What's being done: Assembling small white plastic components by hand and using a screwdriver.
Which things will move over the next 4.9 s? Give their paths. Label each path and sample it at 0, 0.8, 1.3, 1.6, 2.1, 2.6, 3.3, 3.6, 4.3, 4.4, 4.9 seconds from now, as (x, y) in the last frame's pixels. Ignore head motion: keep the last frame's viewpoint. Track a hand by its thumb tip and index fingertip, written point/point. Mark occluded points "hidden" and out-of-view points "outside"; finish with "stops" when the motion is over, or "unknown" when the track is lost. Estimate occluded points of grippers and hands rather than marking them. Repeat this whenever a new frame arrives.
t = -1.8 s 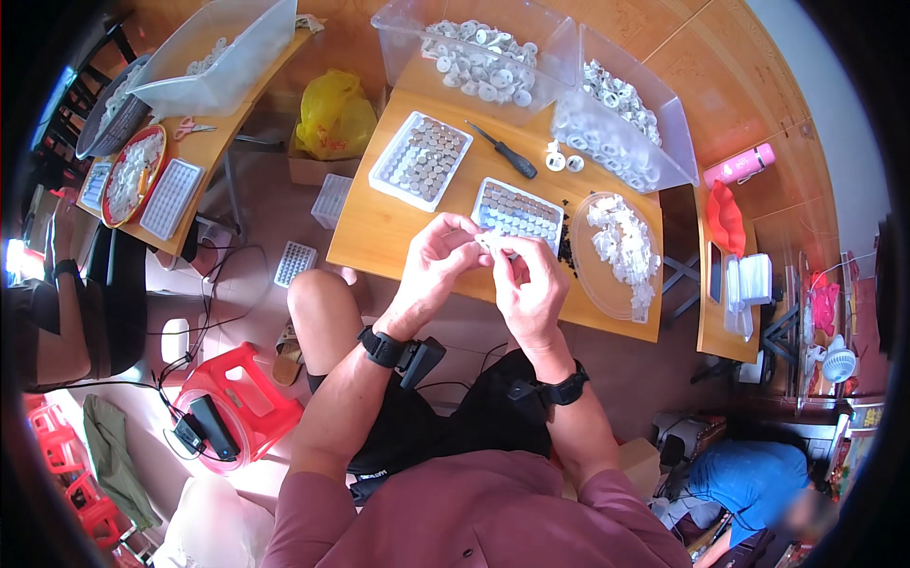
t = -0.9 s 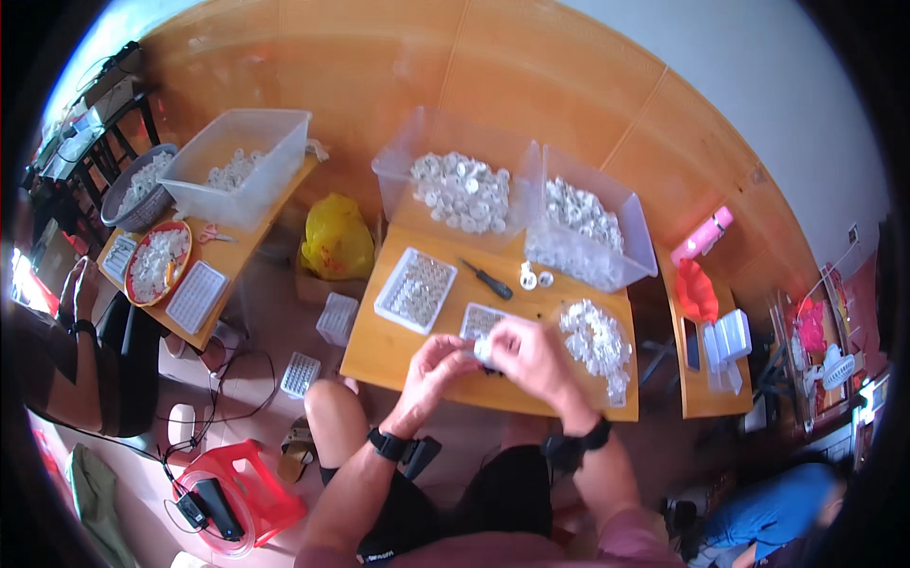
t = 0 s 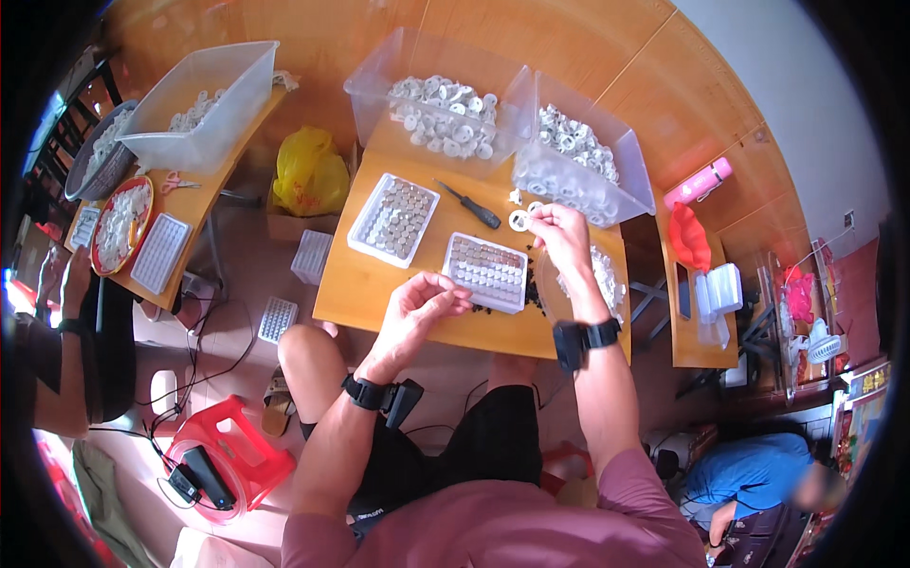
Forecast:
round white plastic housing: (519, 220) (468, 309) (442, 272) (439, 270) (451, 275) (454, 280) (457, 280) (439, 270) (446, 272) stops
silver button battery: hidden hidden hidden hidden (482, 273) (456, 280) hidden hidden hidden hidden hidden
left hand: (449, 292)/(453, 288) (452, 303)/(460, 298) (424, 274)/(435, 264) (422, 272)/(433, 261) (432, 276)/(449, 263) (438, 280)/(454, 266) (440, 280)/(454, 267) (421, 272)/(436, 259) (427, 273)/(443, 263) stops
right hand: (526, 222)/(526, 222) (483, 305)/(481, 303) (499, 280)/(485, 261) (499, 282)/(488, 266) (488, 277)/(489, 271) (469, 282)/(469, 279) (479, 276)/(480, 267) (492, 271)/(481, 258) (481, 271)/(480, 264) (481, 272)/(481, 267) (467, 275)/(465, 271)

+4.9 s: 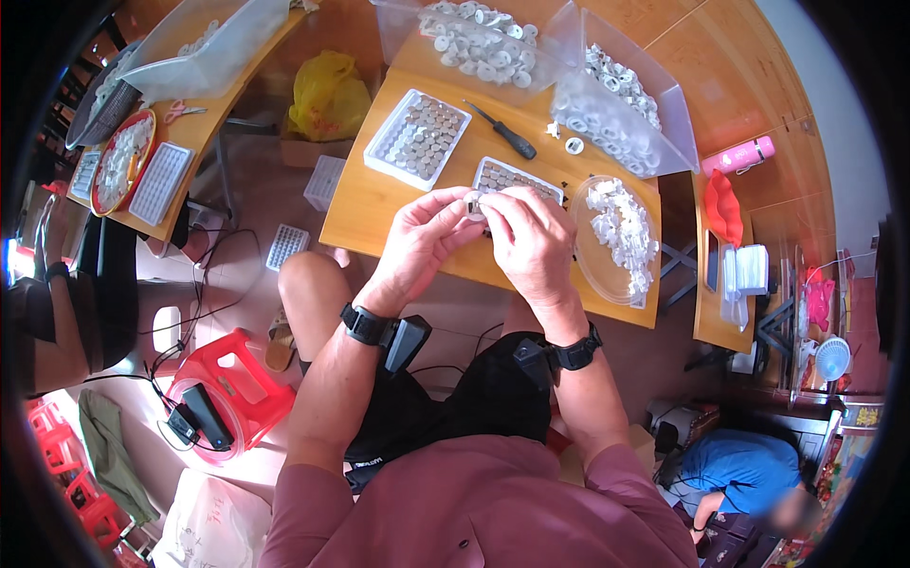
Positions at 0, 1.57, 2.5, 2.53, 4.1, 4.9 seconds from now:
round white plastic housing: (475, 206) (477, 215) (496, 258) (493, 266) (546, 302) (559, 294)
left hand: (457, 202)/(474, 192) (465, 212)/(479, 202) (486, 257)/(498, 246) (486, 265)/(498, 254) (542, 311)/(543, 289) (554, 302)/(555, 284)
right hand: (496, 206)/(494, 200) (492, 215)/(495, 215) (516, 263)/(517, 260) (517, 272)/(517, 269) (562, 311)/(570, 305) (572, 305)/(584, 298)

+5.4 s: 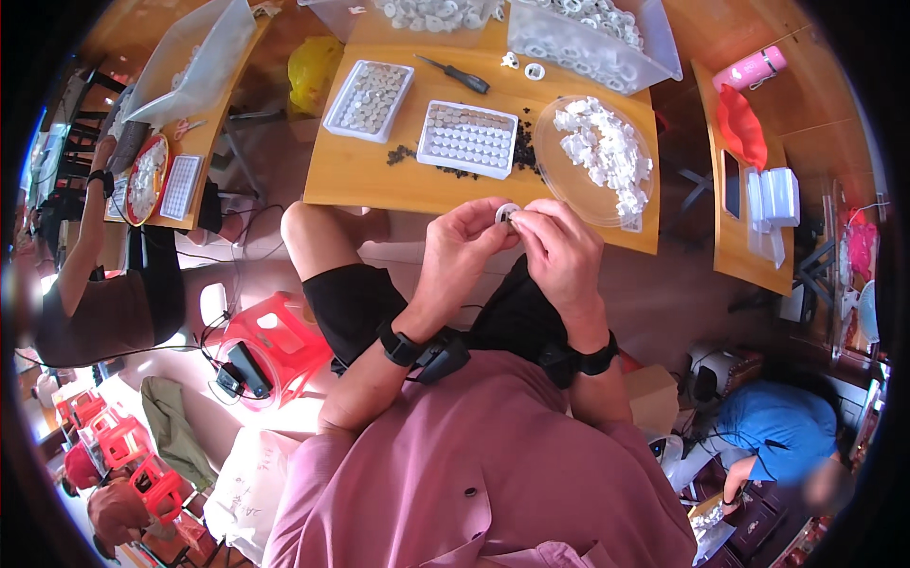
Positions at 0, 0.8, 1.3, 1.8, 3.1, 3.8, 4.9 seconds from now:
round white plastic housing: (508, 214) (497, 231) (487, 244) (495, 240) (477, 244) (463, 241) (482, 235)
left hand: (506, 224)/(510, 203) (498, 236)/(504, 220) (490, 248)/(494, 237) (487, 247)/(497, 221) (463, 242)/(479, 223) (445, 238)/(465, 222) (456, 235)/(484, 218)
right hand: (522, 222)/(522, 216) (513, 222)/(513, 216) (502, 244)/(501, 240) (509, 236)/(508, 235) (540, 214)/(539, 210) (600, 181)/(602, 173) (617, 175)/(613, 169)

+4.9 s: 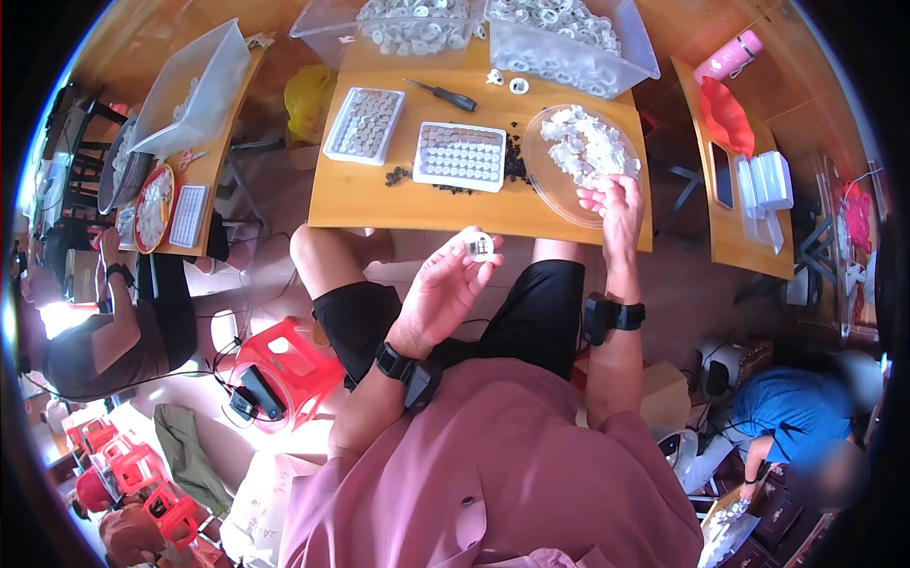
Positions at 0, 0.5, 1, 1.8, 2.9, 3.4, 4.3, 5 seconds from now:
small white plastic cover: (596, 197) (596, 196) (539, 210) (490, 251) (490, 250) (491, 253) (482, 249) (481, 243)
left hand: (454, 248)/(480, 231) (467, 249)/(490, 231) (468, 253)/(492, 234) (471, 250)/(491, 239) (470, 248)/(486, 235) (475, 252)/(487, 238) (479, 246)/(482, 241) (471, 251)/(476, 230)
right hand: (607, 179)/(603, 173) (604, 182)/(604, 176) (545, 210)/(543, 204) (500, 246)/(498, 241) (503, 243)/(498, 239) (500, 246)/(499, 244) (492, 246)/(493, 240) (485, 243)/(487, 240)

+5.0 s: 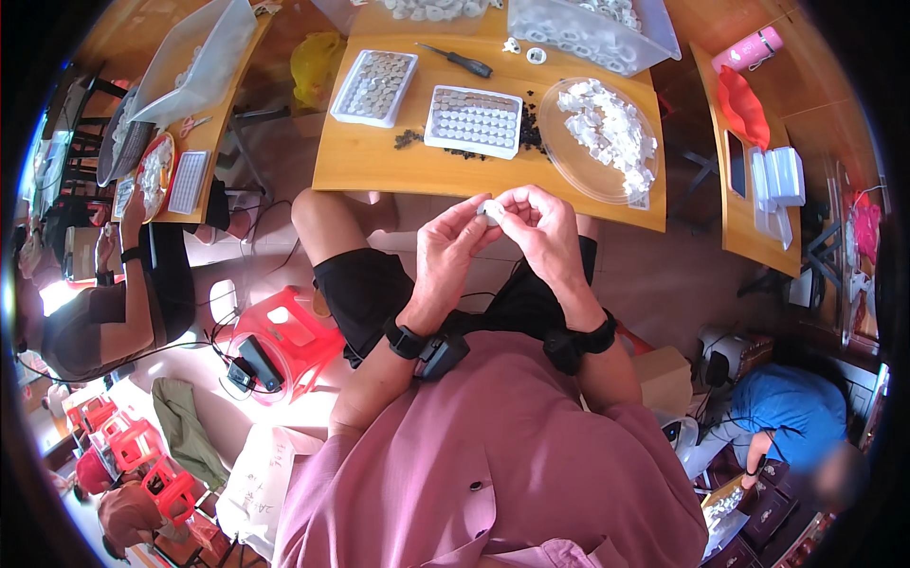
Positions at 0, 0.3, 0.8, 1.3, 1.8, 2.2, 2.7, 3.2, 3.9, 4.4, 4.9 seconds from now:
round white plastic housing: (536, 55) (536, 55) (536, 55) (536, 55) (536, 55) (536, 55) (536, 55) (496, 106) (466, 209) (446, 207) (442, 203)
left hand: (482, 218)/(487, 197) (482, 215)/(487, 194) (481, 212)/(476, 199) (472, 207)/(469, 199) (481, 217)/(478, 209) (447, 225)/(449, 214) (416, 237)/(421, 236) (437, 210)/(451, 202) (446, 208)/(464, 195) (427, 205)/(446, 194) (422, 203)/(446, 187)
right hand: (496, 210)/(498, 208) (498, 212)/(500, 207) (503, 215)/(506, 209) (497, 211)/(498, 204) (489, 211)/(498, 212) (486, 195)/(493, 190) (544, 48)/(541, 42) (512, 103)/(506, 103) (495, 172)/(493, 165) (526, 132)/(514, 115) (516, 119)/(515, 116)

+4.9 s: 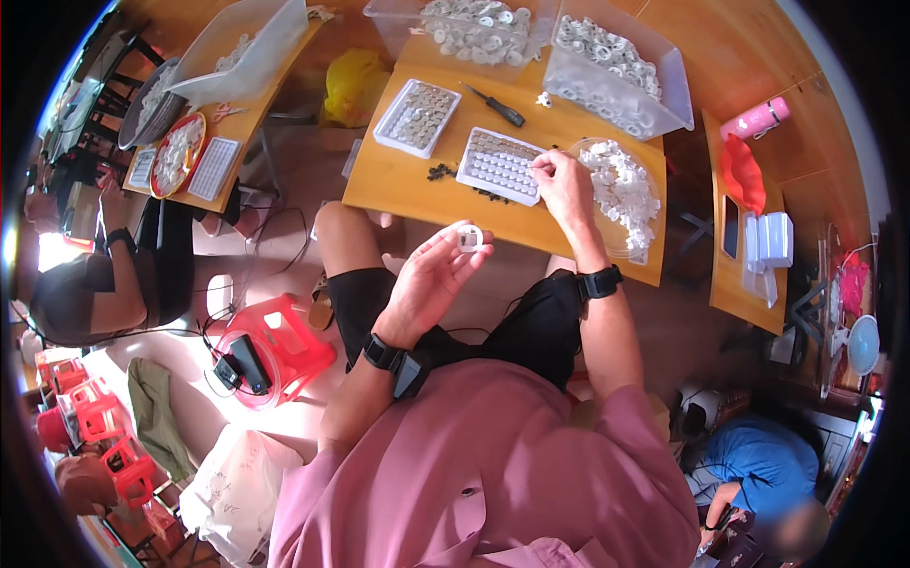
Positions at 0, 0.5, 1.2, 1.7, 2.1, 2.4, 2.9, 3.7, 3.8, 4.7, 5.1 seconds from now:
silver button battery: (530, 170) (532, 171) (501, 207) (473, 240) hidden hidden hidden hidden hidden hidden hidden
silver button battery: hidden hidden hidden hidden hidden hidden (521, 166) (474, 238) (473, 239) hidden hidden
left hand: (448, 235)/(471, 224) (451, 236)/(473, 224) (453, 235)/(466, 224) (456, 239)/(470, 228) (450, 241)/(467, 231) (452, 240)/(467, 231) (452, 236)/(470, 228) (455, 238)/(469, 227) (455, 238)/(469, 227) (465, 243)/(478, 234) (480, 246)/(486, 234)
right hand: (538, 170)/(537, 167) (537, 172)/(539, 170) (484, 235)/(485, 235) (485, 238)/(485, 236) (529, 183)/(525, 168) (544, 180)/(534, 155) (533, 169)/(531, 165) (487, 236)/(488, 234) stops

